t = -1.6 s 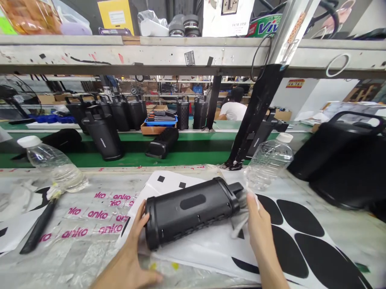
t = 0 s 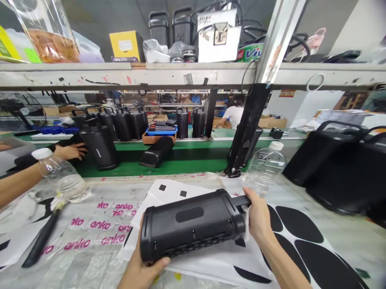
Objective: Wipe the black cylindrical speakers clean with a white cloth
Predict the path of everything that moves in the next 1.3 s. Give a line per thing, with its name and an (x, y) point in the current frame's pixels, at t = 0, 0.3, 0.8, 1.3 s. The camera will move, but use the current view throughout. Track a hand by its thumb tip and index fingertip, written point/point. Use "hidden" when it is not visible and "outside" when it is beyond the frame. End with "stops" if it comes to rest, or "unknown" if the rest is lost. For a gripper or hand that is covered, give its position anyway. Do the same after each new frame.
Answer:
black cylindrical speaker with handle: (193, 225) (201, 217) (182, 212) (178, 207)
white cloth: (247, 218) (266, 170) (210, 172) (221, 198)
left hand: (166, 244)/(144, 216) (189, 238)/(161, 189) (193, 214)/(154, 174) (182, 208)/(143, 176)
right hand: (243, 182)/(244, 196) (253, 153)/(256, 189) (215, 201)/(205, 176) (226, 184)/(210, 188)

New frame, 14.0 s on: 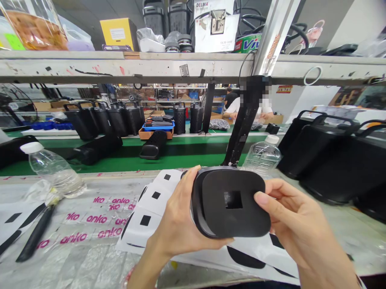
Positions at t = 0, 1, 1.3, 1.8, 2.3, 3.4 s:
black adhesive pad with square cutout: (235, 202) (230, 203) (230, 202) (229, 202) (227, 201) (223, 205)
right hand: (253, 191)/(262, 197) (248, 194)/(259, 197) (247, 194)/(259, 197) (246, 193)/(258, 197) (245, 192)/(258, 198) (234, 198)/(241, 164)

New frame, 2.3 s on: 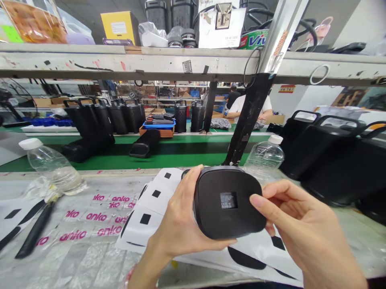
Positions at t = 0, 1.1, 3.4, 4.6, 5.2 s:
black cylindrical speaker with handle: (214, 198) (214, 199) (175, 196) (187, 195) (185, 200)
white cloth: hidden hidden (209, 178) (254, 215) (233, 196)
left hand: (229, 236)/(199, 167) (227, 232)/(204, 178) (154, 196)/(144, 185) (146, 192)/(146, 183) (141, 202)/(141, 187)
right hand: (249, 194)/(262, 200) (238, 200)/(246, 165) (199, 192)/(196, 192) (257, 200)/(260, 208) (227, 188)/(228, 188)

